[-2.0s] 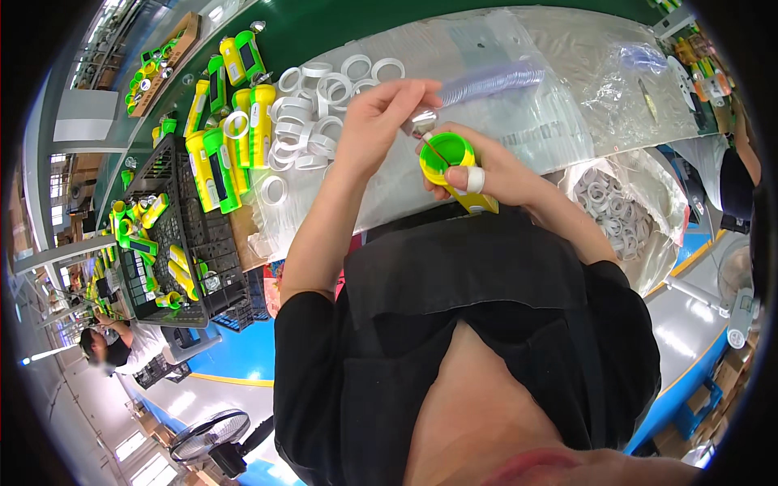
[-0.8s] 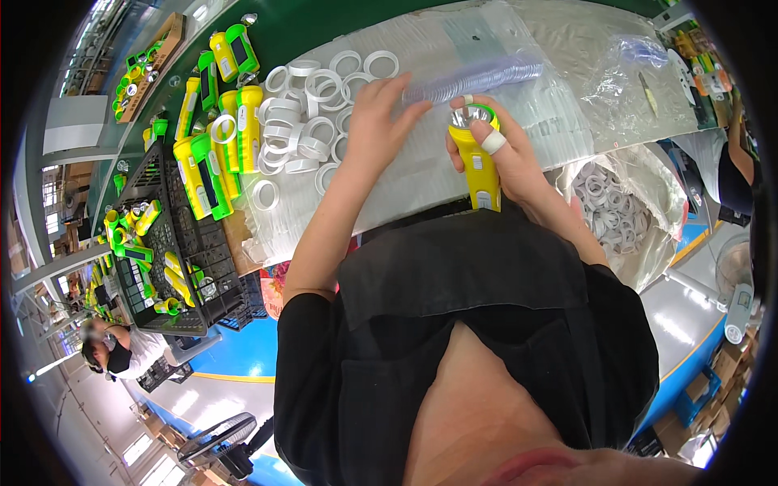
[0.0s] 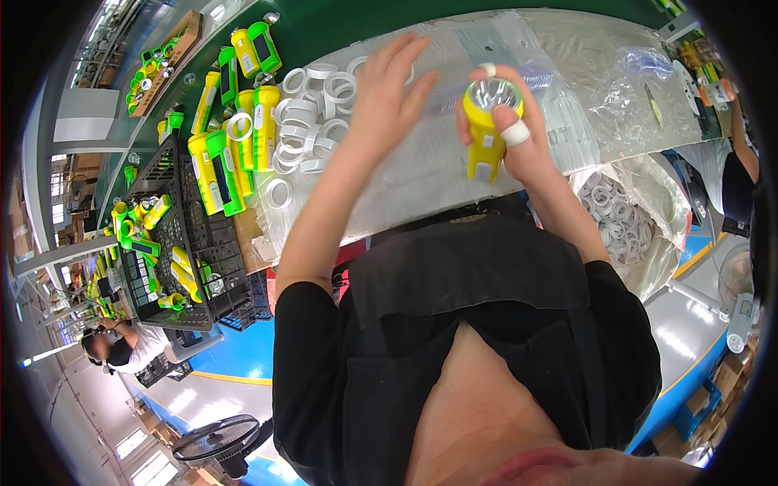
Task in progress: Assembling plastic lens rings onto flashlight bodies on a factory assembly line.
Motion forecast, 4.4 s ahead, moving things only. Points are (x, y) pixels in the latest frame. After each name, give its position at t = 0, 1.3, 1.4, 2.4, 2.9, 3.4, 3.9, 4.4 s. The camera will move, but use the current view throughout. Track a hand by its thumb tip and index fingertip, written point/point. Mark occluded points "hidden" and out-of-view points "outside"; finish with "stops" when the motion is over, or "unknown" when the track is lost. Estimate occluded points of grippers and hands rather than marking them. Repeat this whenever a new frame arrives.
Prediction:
yellow and green flashlight: (489, 131) (481, 126) (481, 126) (487, 129) (512, 143) outside outside hidden
green and yellow flashlight with solar panel: (265, 46) (265, 46) (265, 46) (265, 46) (265, 46) (282, 27) (414, 24) (453, 191)
white plastic lens ring: hidden (490, 83) (492, 83) (503, 84) (576, 109) outside outside hidden
left hand: (434, 77)/(425, 41) (502, 123)/(487, 83) (506, 123)/(489, 84) (513, 118)/(501, 86) (514, 173)/(520, 107) (320, 45)/(309, 31) (429, 90)/(433, 57) (401, 69)/(445, 78)
right hand: (491, 106)/(473, 74) (514, 99)/(492, 57) (518, 100)/(492, 61) (497, 96)/(508, 68) (554, 91)/(516, 42) outside outside/(408, 8) (434, 163)/(413, 149)

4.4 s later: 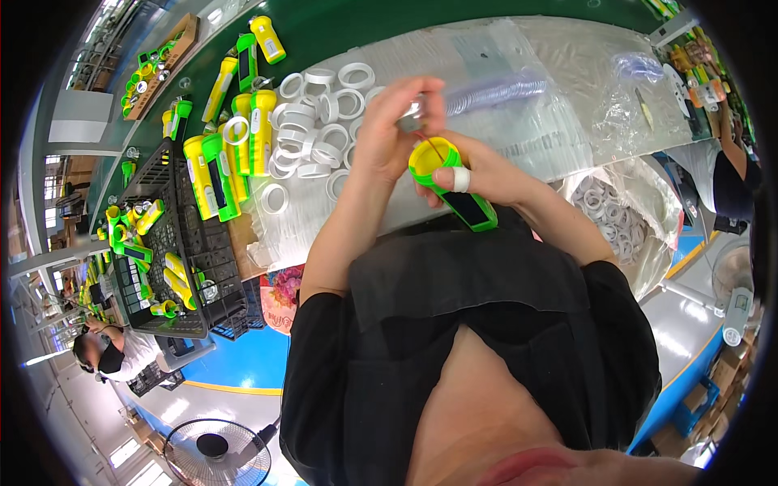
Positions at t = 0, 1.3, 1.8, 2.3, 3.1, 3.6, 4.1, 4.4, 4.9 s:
green and yellow flashlight with solar panel: (456, 190) (472, 175) (482, 122) (470, 119) (492, 132) (499, 143) (492, 142) (436, 6) outside
yellow and green flashlight: (267, 40) (267, 40) (267, 40) (267, 40) (267, 40) (267, 40) (267, 40) (267, 40) (305, 12)
white plastic lens ring: hidden (384, 97) (384, 97) (443, 72) (488, 91) (500, 93) (550, 95) (471, 6) outside
left hand: (405, 73)/(446, 83) (444, 142)/(461, 116) (403, 97)/(413, 61) (438, 99)/(431, 80) (499, 131)/(483, 90) (509, 124)/(492, 91) (496, 188)/(503, 75) (444, 50)/(440, 22) (342, 33)/(333, 23)
right hand: (437, 163)/(415, 151) (452, 138)/(434, 125) (475, 92)/(458, 72) (451, 95)/(435, 73) (509, 109)/(494, 75) (497, 90)/(513, 58) (548, 127)/(526, 61) outside outside

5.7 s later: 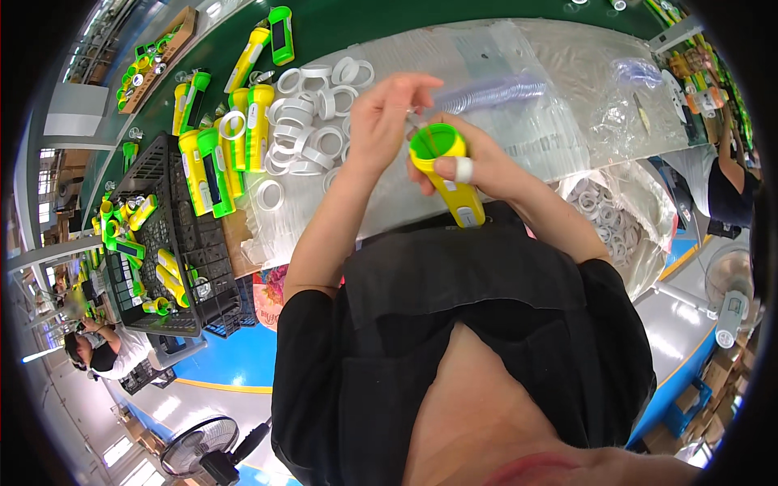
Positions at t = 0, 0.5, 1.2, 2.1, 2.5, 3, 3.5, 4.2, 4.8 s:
yellow and green flashlight: (451, 180) (474, 180) (463, 171) (463, 121) (462, 127) (471, 135) (480, 154) (489, 148) (486, 147)
white plastic lens ring: hidden hidden (361, 73) (414, 45) (490, 73) (439, 41) (456, 101) (497, 92) (498, 95)
left hand: (408, 81)/(438, 86) (440, 116)/(426, 79) (435, 137)/(457, 117) (407, 67)/(394, 50) (487, 96)/(475, 83) (434, 75)/(425, 57) (451, 138)/(456, 100) (502, 126)/(494, 94) (501, 125)/(498, 93)
right hand: (434, 157)/(413, 136) (469, 123)/(451, 110) (443, 138)/(426, 130) (432, 105)/(425, 80) (417, 133)/(418, 108) (429, 120)/(425, 90) (465, 118)/(463, 67) (493, 99)/(511, 67) (500, 95)/(508, 79)

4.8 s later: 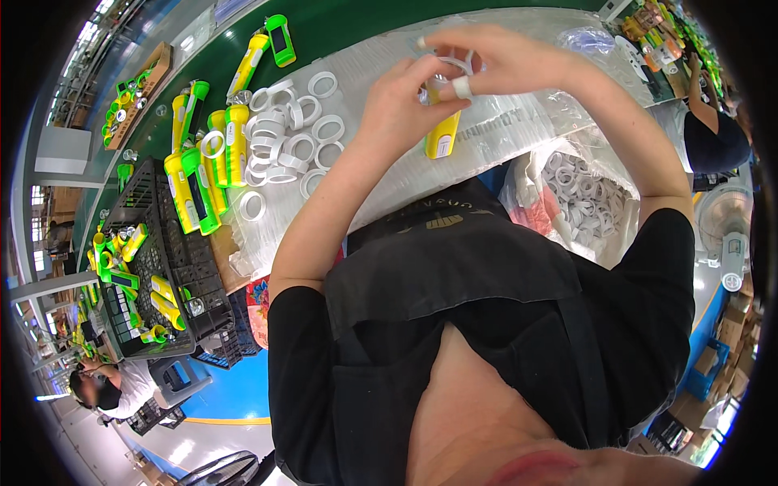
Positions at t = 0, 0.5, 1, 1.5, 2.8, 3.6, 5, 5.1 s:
yellow and green flashlight: (444, 123) (429, 50) outside outside hidden hidden hidden hidden
green and yellow flashlight with solar panel: (281, 40) (281, 40) (288, 30) (405, 70) (448, 141) (421, 99) (442, 106) (444, 109)
white plastic lens ring: (449, 75) (465, 26) outside outside hidden hidden hidden hidden
white plastic lens ring: hidden (321, 82) (321, 82) (321, 82) (321, 82) (323, 82) (443, 59) (444, 60)
left hand: (457, 104)/(449, 74) (425, 76)/(422, 25) (314, 50)/(306, 36) (383, 61)/(375, 44) (404, 109)/(391, 75) (341, 79)/(336, 50) (454, 96)/(441, 64) (454, 95)/(441, 63)
right hand: (451, 75)/(457, 60) (444, 14)/outside outside (408, 27)/(388, 34) (437, 97)/(414, 99) (412, 78)/(399, 61) (454, 75)/(457, 48) (451, 70)/(458, 44)

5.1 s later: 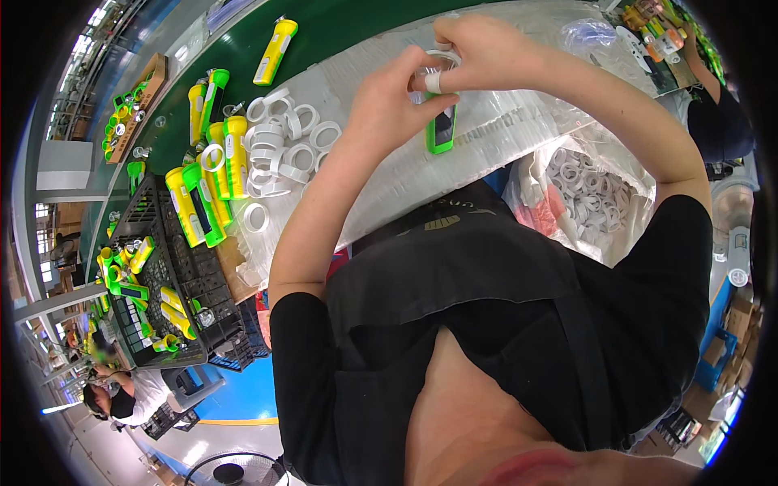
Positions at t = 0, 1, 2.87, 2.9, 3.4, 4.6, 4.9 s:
yellow and green flashlight: (275, 51) (275, 51) (420, 174) (421, 175) (452, 151) (411, 118) (413, 118)
white plastic lens ring: (438, 66) (466, 80) hidden hidden hidden hidden hidden
white plastic lens ring: hidden hidden (322, 137) (322, 137) (322, 137) (365, 91) (378, 79)
left hand: (451, 101)/(436, 68) (470, 112)/(460, 55) (381, 103)/(408, 102) (385, 114)/(412, 111) (404, 119)/(385, 86) (337, 138)/(353, 109) (384, 104)/(374, 80)
right hand: (446, 75)/(452, 47) (465, 85)/(465, 55) (396, 134)/(379, 131) (396, 138)/(380, 134) (448, 98)/(421, 98) (389, 98)/(379, 80) (388, 95)/(376, 74)

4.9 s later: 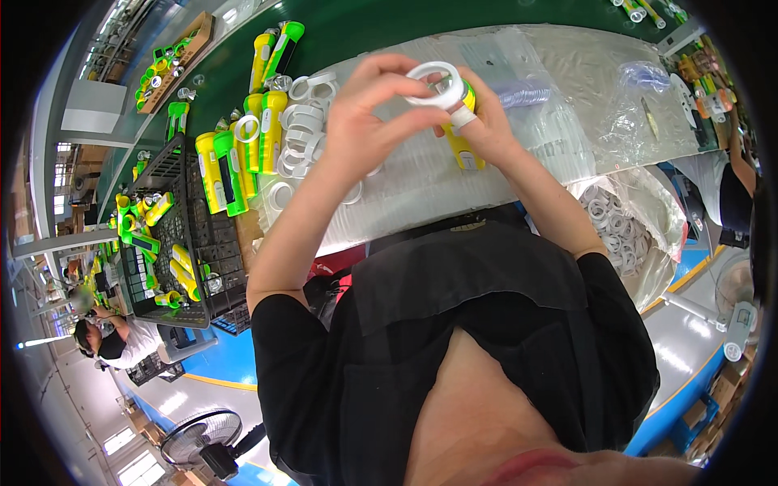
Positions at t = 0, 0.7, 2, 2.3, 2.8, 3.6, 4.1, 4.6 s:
yellow and green flashlight: (459, 131) (482, 143) (487, 145) (484, 142) (456, 162) (465, 146) (461, 158) (462, 150)
white plastic lens ring: (433, 85) (489, 98) (498, 91) (497, 91) (432, 107) (445, 96) (443, 109) (438, 109)
left hand: (434, 112)/(429, 85) (493, 139)/(486, 103) (510, 127)/(498, 97) (503, 119)/(493, 89) (452, 93)/(454, 84) (453, 100)/(454, 68) (459, 111)/(472, 64) (450, 114)/(459, 81)
right hand: (439, 102)/(431, 78) (500, 111)/(484, 69) (499, 101)/(538, 86) (495, 102)/(507, 76) (431, 186)/(432, 171) (445, 167)/(446, 147) (444, 186)/(438, 171) (442, 174)/(438, 156)

